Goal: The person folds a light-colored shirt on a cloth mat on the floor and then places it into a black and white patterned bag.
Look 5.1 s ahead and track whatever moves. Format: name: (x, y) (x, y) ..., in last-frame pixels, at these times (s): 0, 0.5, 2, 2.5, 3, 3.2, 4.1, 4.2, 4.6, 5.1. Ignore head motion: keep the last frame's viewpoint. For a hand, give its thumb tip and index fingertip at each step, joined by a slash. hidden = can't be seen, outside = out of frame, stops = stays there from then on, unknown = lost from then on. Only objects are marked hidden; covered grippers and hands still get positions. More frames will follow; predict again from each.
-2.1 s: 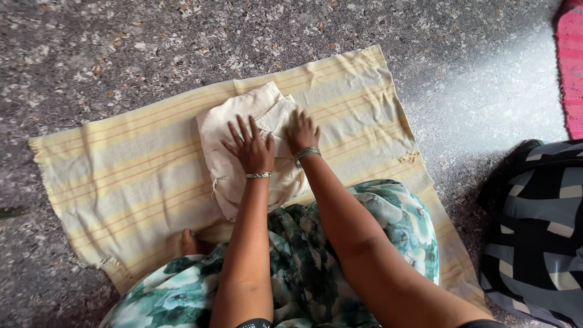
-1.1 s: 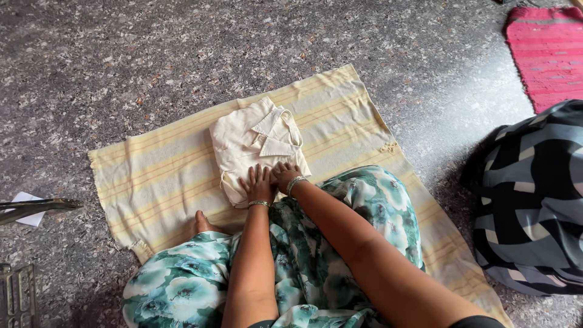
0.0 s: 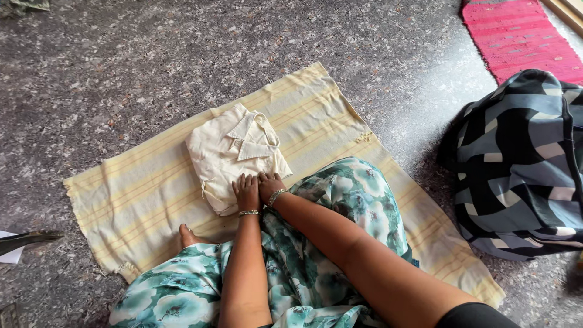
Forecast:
black, grey and white patterned bag: (519, 166) (519, 166) (421, 151) (429, 132) (422, 130) (428, 132) (428, 142) (429, 141) (421, 139) (432, 134)
left hand: (255, 181)/(254, 172) (320, 172)/(317, 153) (391, 152)/(377, 129) (386, 115)/(381, 117) (416, 150)/(415, 144) (425, 164)/(420, 156) (395, 172)/(404, 163) (397, 173)/(407, 165) (389, 176)/(395, 170) (396, 170)/(408, 166)
right hand: (258, 190)/(256, 176) (317, 182)/(313, 162) (446, 212)/(463, 180) (476, 180)/(478, 174) (448, 193)/(453, 181) (448, 189)/(448, 171) (451, 140)/(447, 128) (460, 124)/(452, 122) (473, 148)/(454, 146) (490, 128)/(486, 132)

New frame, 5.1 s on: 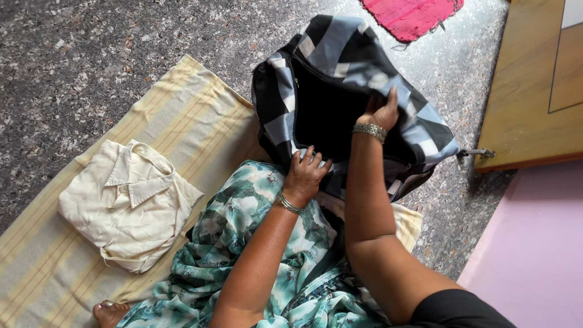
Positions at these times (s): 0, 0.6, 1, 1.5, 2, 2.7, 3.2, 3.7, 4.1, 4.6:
folded cream shirt: (128, 203) (128, 203) (128, 203) (128, 203) (145, 217) (155, 215) (151, 219) (131, 230) (236, 254) (336, 265)
black, grey and white patterned bag: (344, 109) (345, 116) (356, 131) stops
left hand: (317, 168)/(329, 158) (324, 179)/(335, 160) (313, 189)/(307, 165) (166, 225)/(146, 214) (137, 231)/(122, 229) (135, 239)/(141, 237) (142, 243)/(139, 237) (142, 249)/(121, 246) (241, 305)/(215, 285) (329, 309)/(313, 287)
right hand: (396, 88)/(396, 88) (385, 80)/(376, 79) (337, 145)/(349, 119) (167, 217)/(153, 193) (168, 183)/(169, 164) (171, 181)/(182, 183) (174, 204)/(175, 198) (165, 224)/(160, 210) (268, 268)/(259, 247) (345, 296)/(339, 273)

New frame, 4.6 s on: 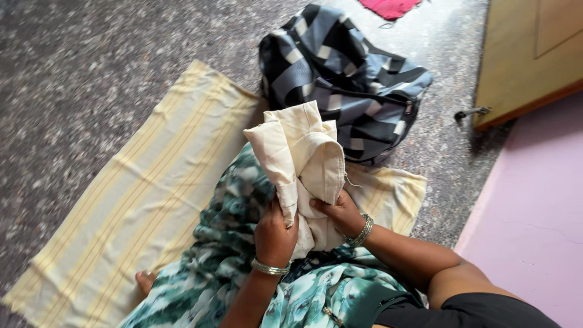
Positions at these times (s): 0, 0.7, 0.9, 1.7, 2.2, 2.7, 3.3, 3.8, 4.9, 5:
folded cream shirt: (299, 171) outside (368, 20) (316, 133) (320, 122) (317, 124) (320, 93) (309, 106) (307, 104) (309, 118)
black, grey and white patterned bag: (339, 84) (339, 84) (339, 84) (339, 84) (339, 84) (339, 84) (339, 84) (339, 84) (326, 83) (327, 87)
left hand: (296, 209)/(281, 191) (364, 33)/outside (337, 56)/(339, 39) (306, 145)/(305, 145) (303, 118)/(297, 113) (297, 121)/(286, 117) (304, 79)/(299, 77) (297, 91)/(294, 92) (311, 144)/(308, 150) (318, 151)/(315, 157)
right hand: (313, 204)/(308, 188) (398, 41)/(408, 28) (358, 68)/(362, 62) (331, 151)/(332, 147) (334, 145)/(337, 139) (327, 129)/(327, 130) (323, 100)/(326, 95) (313, 107)/(314, 105) (300, 100)/(309, 92) (311, 94)/(320, 94)

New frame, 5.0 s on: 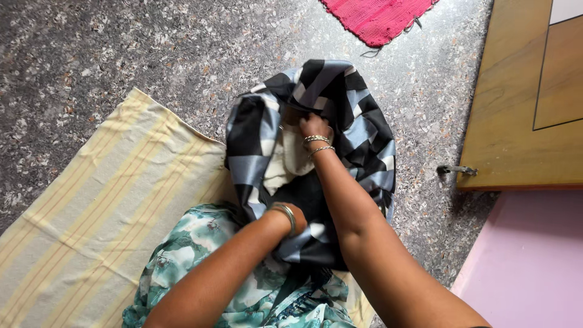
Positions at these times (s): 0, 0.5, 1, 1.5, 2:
folded cream shirt: (290, 153) (304, 158) (299, 166) (309, 156) (295, 152)
black, grey and white patterned bag: (312, 162) (326, 174) (310, 178) (284, 179) (291, 184)
left hand: (297, 223)/(293, 223) (311, 193)/(308, 185) (245, 188)/(225, 164) (258, 168)/(230, 149) (307, 204)/(293, 173)
right hand: (294, 123)/(305, 120) (321, 136)/(329, 136) (319, 128)/(327, 124) (262, 145)/(264, 135) (307, 187)/(303, 171)

